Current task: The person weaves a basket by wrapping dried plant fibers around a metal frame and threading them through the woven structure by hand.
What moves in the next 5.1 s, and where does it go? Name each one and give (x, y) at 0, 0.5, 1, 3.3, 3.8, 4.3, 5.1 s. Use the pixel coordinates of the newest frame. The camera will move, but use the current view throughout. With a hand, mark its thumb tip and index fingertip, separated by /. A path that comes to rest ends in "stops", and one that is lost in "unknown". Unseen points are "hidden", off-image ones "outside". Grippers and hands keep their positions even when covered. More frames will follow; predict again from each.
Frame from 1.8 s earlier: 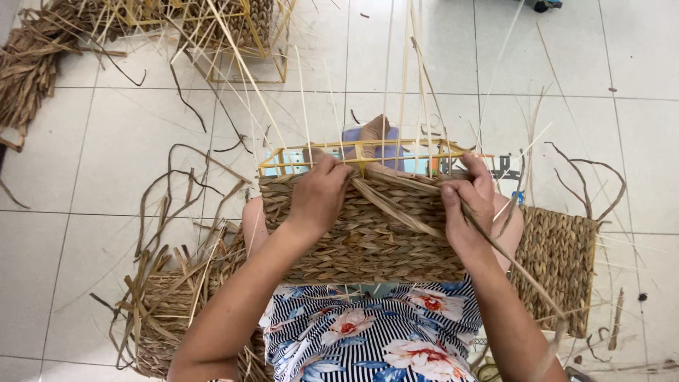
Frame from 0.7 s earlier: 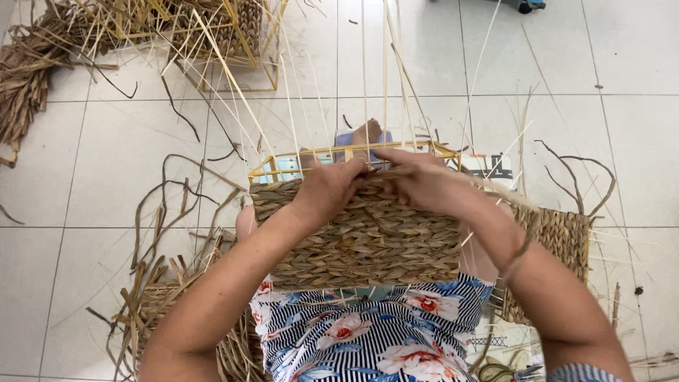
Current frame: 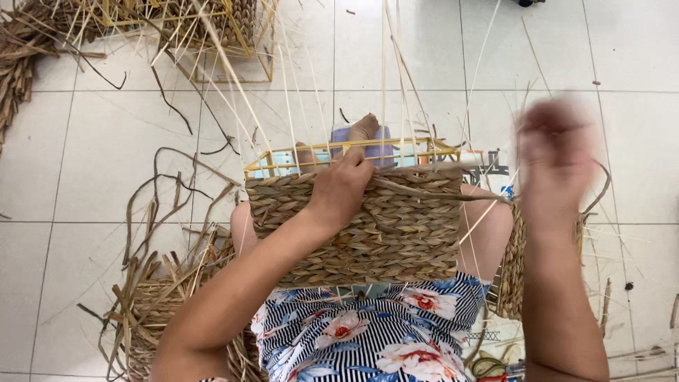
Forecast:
partly woven basket on yellow metal frame: (355, 223) (346, 224) (349, 224) (330, 226) stops
long brown dried fiber strand: (435, 194) (393, 179) (395, 177) (395, 193) stops
wide tan dried fiber strand: hidden hidden hidden hidden (161, 304) (273, 253) (418, 218)
left hand: (361, 173)/(363, 172) (373, 172)/(374, 165) (376, 173)/(372, 168) (200, 305)/(194, 310) (159, 300)/(164, 304) (199, 257)/(195, 253) (382, 227)/(378, 226)
right hand: (518, 126)/(538, 100) (401, 177)/(405, 168) (404, 162)/(390, 157) unknown

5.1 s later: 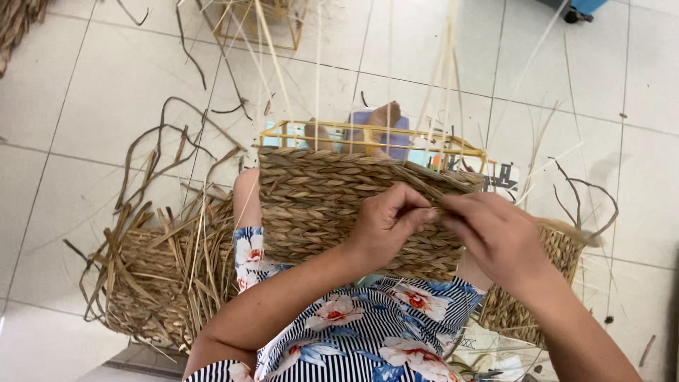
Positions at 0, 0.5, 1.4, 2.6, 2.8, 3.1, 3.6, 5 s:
long brown dried fiber strand: (440, 178) (440, 179) (450, 177) (451, 225) (463, 222) (633, 143) (600, 188) (483, 239)
wide tan dried fiber strand: (467, 210) (460, 204) (461, 206) (542, 243) (528, 234) (510, 222) (473, 199) (523, 171)
left hand: (425, 211)/(420, 210) (419, 159)/(416, 145) (429, 154)/(437, 140) (428, 168)/(431, 161) (432, 161)/(430, 156) (426, 166)/(431, 163) (446, 158)/(448, 156) (449, 174)/(451, 172)
right hand: (452, 223)/(454, 194) (464, 195)/(466, 185) (443, 208)/(458, 203) (437, 180)/(440, 178) (462, 221)/(448, 207) (612, 165)/(672, 127) (493, 194)/(494, 186) (541, 204)/(538, 191)

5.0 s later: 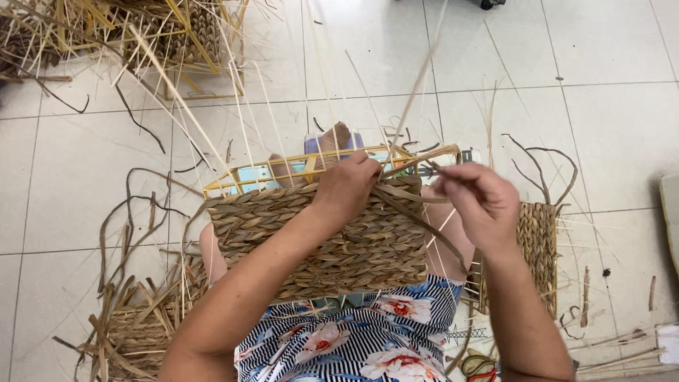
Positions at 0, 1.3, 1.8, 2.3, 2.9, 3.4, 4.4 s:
long brown dried fiber strand: (424, 225) (483, 163) (515, 156) (419, 181) (432, 181) (458, 168) (447, 226)
wide tan dried fiber strand: (430, 156) hidden (428, 188) (439, 202) (437, 168) (500, 124) (454, 155)
left hand: (376, 176)/(377, 174) (392, 183)/(387, 181) (396, 165)/(399, 158) (397, 169)/(390, 173) (414, 180)/(412, 170) (408, 168)/(402, 165) (403, 165)/(410, 161)
right hand: (448, 182)/(441, 171) (404, 168)/(395, 147) (444, 180)/(428, 183) (432, 185)/(437, 181) (442, 170)/(460, 162) (508, 126)/(563, 70) (416, 167)/(419, 168)

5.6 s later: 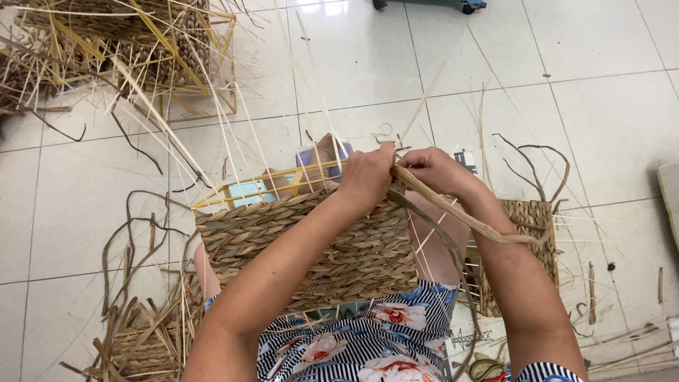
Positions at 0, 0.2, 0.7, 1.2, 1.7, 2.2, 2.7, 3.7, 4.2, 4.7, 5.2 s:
long brown dried fiber strand: (435, 228) (448, 231) (448, 231) (448, 231) (448, 231) (448, 231) (448, 231) (458, 174) (441, 194) (471, 129) (395, 164)
wide tan dried fiber strand: (467, 218) (457, 242) (437, 276) (431, 134) (454, 129) (484, 161) (399, 170) (353, 248) (329, 288) (328, 281) (319, 282)
left hand: (392, 167)/(387, 160) (382, 175)/(382, 159) (378, 173)/(380, 159) (380, 176)/(383, 165) (384, 175)/(386, 162) (386, 177)/(386, 165) (391, 169)/(383, 160) (392, 173)/(383, 166) (382, 179)/(387, 162) stops
right hand: (397, 174)/(393, 174) (401, 166)/(399, 171) (403, 165)/(402, 160) (440, 126)/(431, 127) (481, 115)/(478, 103) (558, 141)/(546, 145) (408, 181)/(407, 174) (387, 207)/(384, 187) (401, 209)/(417, 192) (414, 167)/(412, 164) (399, 163)/(400, 165)

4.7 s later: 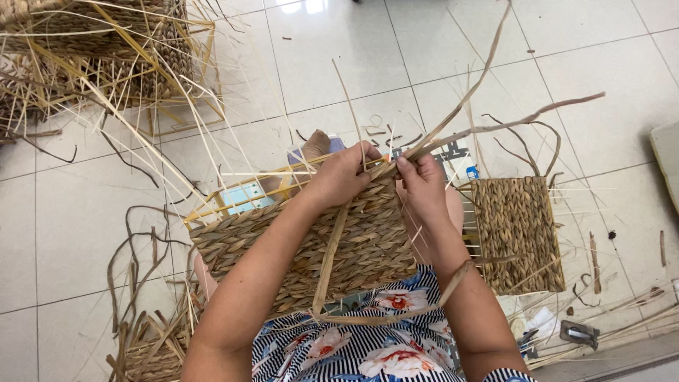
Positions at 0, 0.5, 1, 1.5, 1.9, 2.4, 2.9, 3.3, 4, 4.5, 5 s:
long brown dried fiber strand: (451, 117) (381, 158) hidden hidden hidden hidden (380, 210) (332, 214) (333, 213) (335, 209) (337, 205)
wide tan dried fiber strand: (324, 281) (315, 283) (323, 289) (323, 289) (323, 289) (337, 287) (336, 283) (333, 288) (385, 277) (328, 139) (233, 228)
left hand: (370, 175)/(374, 157) (368, 171)/(370, 159) (362, 162)/(370, 159) (351, 182)/(356, 179) (358, 185)/(355, 166) (361, 158)/(360, 155) (383, 187)/(381, 184) (294, 267)/(290, 247) (318, 206)/(317, 202) (349, 190)/(339, 155) (322, 188)/(321, 187)
right hand: (399, 160)/(397, 157) (385, 157)/(387, 159) (385, 165)/(383, 164) (384, 173)/(383, 169) (382, 170)/(385, 157) (377, 168)/(368, 153) (381, 171)/(378, 155) (372, 171)/(371, 159) (367, 162)/(365, 155) (359, 163)/(356, 153) (359, 166)/(362, 161)

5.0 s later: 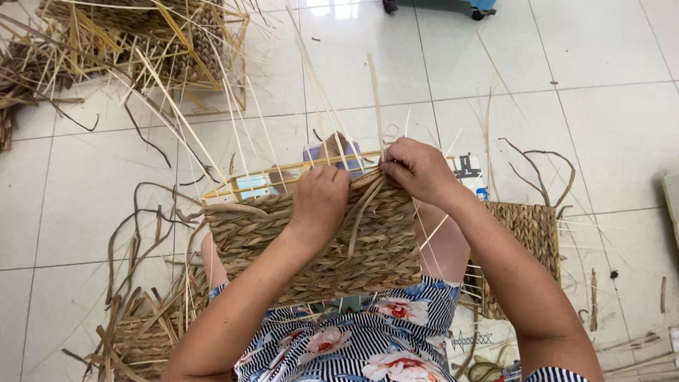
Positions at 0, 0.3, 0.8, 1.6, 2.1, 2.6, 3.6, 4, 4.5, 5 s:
long brown dried fiber strand: (355, 202) (213, 227) (237, 198) (272, 158) hidden hidden hidden hidden hidden hidden
wide tan dried fiber strand: (249, 210) (271, 206) (268, 214) (263, 227) (247, 232) (238, 205) (277, 164) (260, 165) (229, 211) (226, 211)
left hand: (343, 183)/(343, 182) (373, 210)/(357, 199) (336, 181)/(346, 176) (367, 194)/(370, 187) (343, 194)/(337, 184) (317, 172)/(321, 158) (335, 170)/(348, 159) (352, 185)/(368, 189) (324, 180)/(322, 174) (318, 174)/(318, 175)
right hand: (383, 166)/(387, 162) (384, 161)/(386, 161) (373, 170)/(370, 157) (366, 173)/(369, 166) (371, 167)/(367, 163) (370, 163)/(370, 160) (364, 177)/(367, 169) (358, 171)/(358, 162) (355, 167)/(353, 163) (356, 166)/(352, 163)

